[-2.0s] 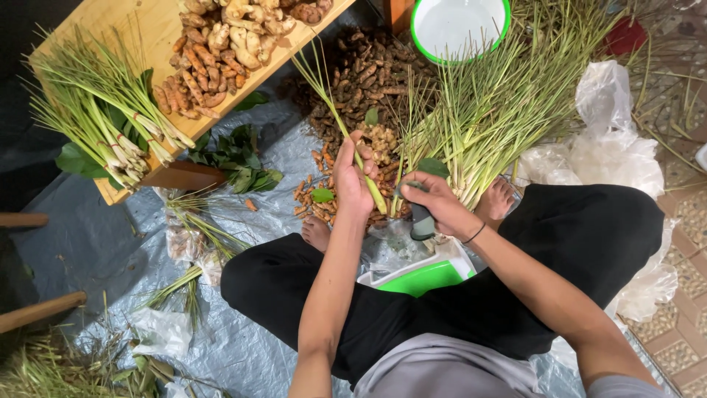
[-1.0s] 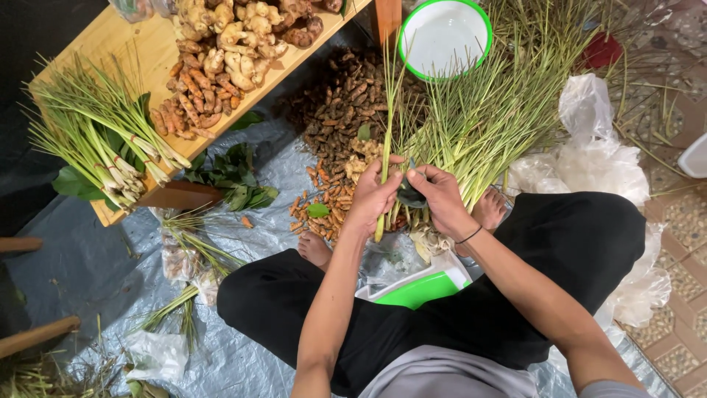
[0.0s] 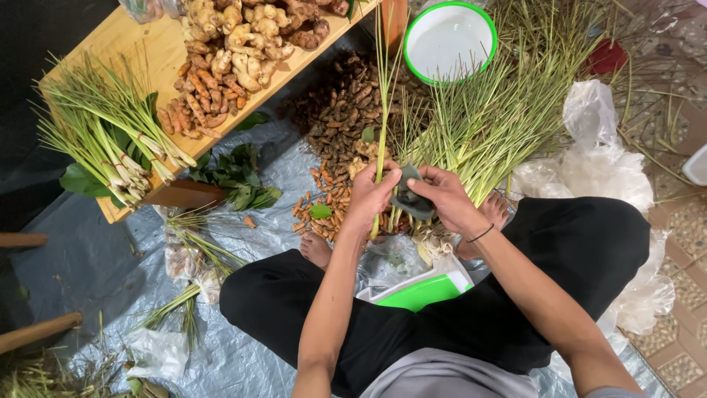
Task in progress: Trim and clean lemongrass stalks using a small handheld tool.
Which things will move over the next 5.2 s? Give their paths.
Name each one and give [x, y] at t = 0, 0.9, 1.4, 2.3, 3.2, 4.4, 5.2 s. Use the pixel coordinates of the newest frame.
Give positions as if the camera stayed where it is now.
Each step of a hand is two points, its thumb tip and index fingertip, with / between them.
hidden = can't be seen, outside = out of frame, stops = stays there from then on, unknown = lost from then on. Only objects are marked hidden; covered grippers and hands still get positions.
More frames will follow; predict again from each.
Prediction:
lemongrass stalk: [382, 137] [336, 132] [339, 112] [339, 113] [337, 116] [327, 124] [333, 124]
gray cleaning cloth: [412, 196] [394, 223] [394, 204] [392, 207] [391, 207] [400, 226] [389, 205]
left hand: [399, 170]/[400, 168] [349, 152]/[360, 142] [362, 151]/[373, 150] [358, 143]/[358, 131] [356, 151]/[359, 140] [342, 150]/[351, 140] [357, 153]/[356, 150]
right hand: [403, 182]/[405, 181] [389, 197]/[386, 197] [383, 197]/[385, 189] [388, 196]/[392, 201] [383, 202]/[387, 202] [386, 197]/[387, 212] [383, 203]/[389, 203]

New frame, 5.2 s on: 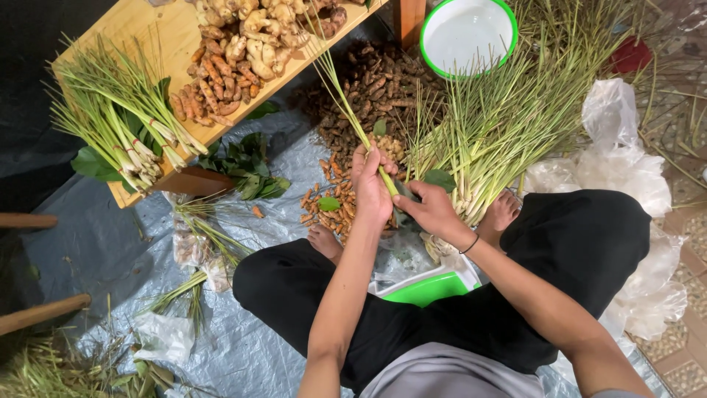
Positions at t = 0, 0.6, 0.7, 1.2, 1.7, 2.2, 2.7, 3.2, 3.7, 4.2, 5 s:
lemongrass stalk: [351, 116] [346, 120] [347, 120] [347, 129] [324, 132] [318, 132] [259, 129] [165, 111] [120, 92] [133, 84] [151, 99]
gray cleaning cloth: [403, 201] [401, 198] [402, 199] [398, 218] [379, 218] [370, 217] [380, 212] [379, 201] [373, 192] [380, 187] [387, 197]
left hand: [374, 147]/[373, 143] [375, 152]/[374, 149] [374, 152]/[375, 146] [373, 162]/[373, 149] [359, 170]/[359, 158] [353, 174]/[360, 162] [299, 169]/[307, 156] [232, 144]/[221, 139] [180, 119]/[159, 105] [192, 127]/[171, 106] [173, 152]/[171, 158]
right hand: [398, 199]/[403, 199] [395, 198]/[397, 195] [395, 196]/[396, 194] [394, 189]/[394, 200] [367, 204]/[371, 204] [356, 189]/[366, 201] [366, 181]/[373, 192] [369, 167]/[377, 179] [365, 162]/[374, 178] [374, 160]/[383, 173] [379, 170]/[384, 182]

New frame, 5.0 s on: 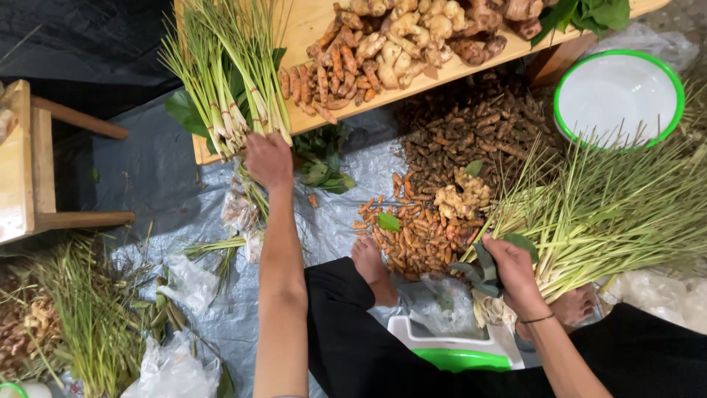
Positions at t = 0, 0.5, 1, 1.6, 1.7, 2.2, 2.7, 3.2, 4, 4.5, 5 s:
gray cleaning cloth: [481, 271] [487, 280] [488, 280] [511, 276] [515, 280] [558, 321] [541, 302] [536, 314] [629, 272] [625, 271] [626, 254]
left hand: [271, 137]/[266, 142] [283, 143]/[272, 147] [305, 136]/[274, 125] [382, 148]/[374, 155] [439, 187]/[430, 192] [555, 329]/[552, 293] [529, 274]/[535, 266] [550, 291]/[547, 288] [505, 260]/[508, 253] [528, 274]/[522, 255] [529, 251]/[515, 248]
right hand: [483, 240]/[483, 252] [493, 250]/[491, 261] [495, 250]/[494, 262] [522, 258]/[516, 257] [529, 262]/[521, 261] [555, 307]/[557, 302] [556, 278]/[551, 283] [554, 285]/[546, 289] [657, 263]/[646, 261] [682, 260]/[668, 271] [676, 256]/[665, 268]

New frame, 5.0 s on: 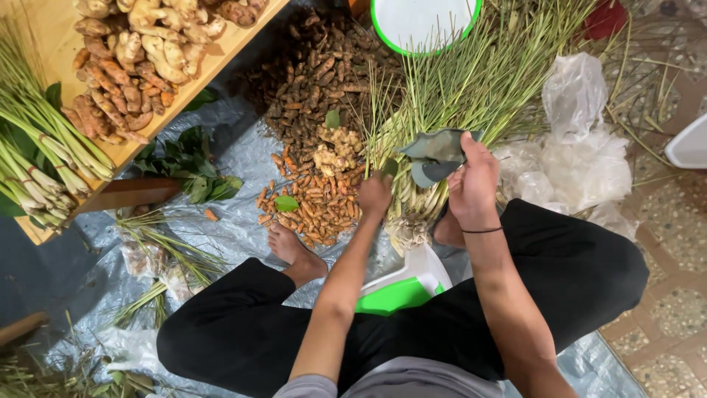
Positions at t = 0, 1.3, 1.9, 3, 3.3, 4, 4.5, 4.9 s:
gray cleaning cloth: [434, 156] [431, 160] [382, 218] [377, 212] [380, 211] [382, 202] [387, 206] [396, 195]
lemongrass stalk: hidden hidden [363, 136] [411, 148] [419, 136] [433, 146] [414, 140] [439, 144]
dark green leaf: [390, 168] [344, 158] stops
left hand: [395, 178]/[386, 181] [388, 195]/[390, 190] [361, 199]/[374, 197] [382, 224]/[389, 239] [384, 222]/[393, 229] [386, 232]/[392, 246] [377, 225]/[382, 243] [393, 242]/[396, 228]
right hand: [468, 141]/[465, 155] [452, 151]/[450, 157] [386, 198]/[380, 209] [391, 196]/[388, 202] [392, 200]/[389, 210] [406, 174]/[397, 175] [385, 205]/[379, 208] [416, 179]/[403, 189]

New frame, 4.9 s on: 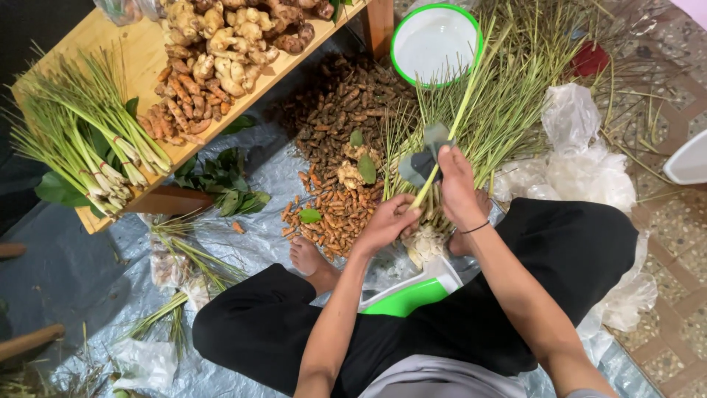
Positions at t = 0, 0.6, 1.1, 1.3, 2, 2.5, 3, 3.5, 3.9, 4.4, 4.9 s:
gray cleaning cloth: [423, 158] [418, 163] [411, 178] [411, 170] [406, 158] [411, 64] [442, 65] [357, 198] [357, 190] [355, 209] [357, 209]
lemongrass stalk: [456, 124] [453, 129] [443, 143] [434, 145] [413, 149] [405, 124] [359, 97] [327, 98] [332, 100] [333, 107] [322, 107]
left hand: [418, 212]/[420, 202] [414, 208]/[428, 211] [417, 213]/[425, 215] [421, 207]/[428, 201] [410, 189]/[417, 189] [395, 171]/[396, 184] [359, 145]/[364, 140] [336, 115]/[340, 110] [334, 110]/[345, 105] [331, 106]/[347, 105] [318, 106]/[334, 104]
right hand: [439, 142]/[428, 153] [441, 133]/[430, 144] [429, 148]/[418, 159] [421, 153]/[417, 164] [408, 153]/[404, 165] [435, 40]/[413, 56] [454, 29]/[444, 43] [352, 176]/[349, 189] [348, 168]/[341, 174] [351, 177]/[343, 191] [347, 202]/[345, 204]

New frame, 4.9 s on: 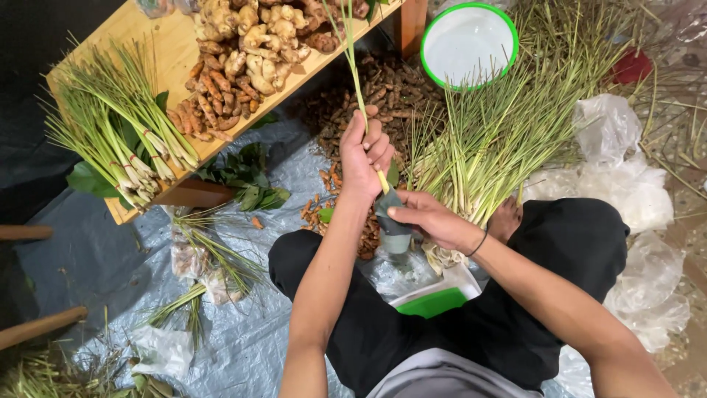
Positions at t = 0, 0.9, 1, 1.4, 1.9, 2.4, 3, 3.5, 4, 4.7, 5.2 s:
gray cleaning cloth: [393, 219] [387, 227] [387, 224] [382, 234] [385, 241] [379, 241] [373, 242] [381, 229] [378, 234] [383, 240] [376, 237]
lemongrass stalk: [363, 113] [348, 119] [338, 115] [337, 125] [342, 133] [344, 138] [346, 136] [356, 129] [351, 127] [361, 132] [348, 132]
left hand: [359, 112]/[375, 111] [333, 118]/[363, 113] [333, 117]/[361, 114] [328, 122]/[360, 127] [333, 137]/[359, 134] [339, 142]/[367, 146] [341, 140]/[370, 145] [361, 141]/[384, 138] [354, 138]/[382, 136] [364, 142]/[381, 132] [352, 141]/[367, 128]
right hand: [383, 211]/[381, 212] [379, 219]/[368, 207] [376, 214]/[367, 205] [369, 225]/[360, 216] [372, 210]/[375, 233] [369, 210]/[369, 229] [361, 226]/[363, 238] [379, 207]/[382, 220] [376, 227]/[367, 211] [377, 198]/[373, 222] [375, 207]/[372, 219]

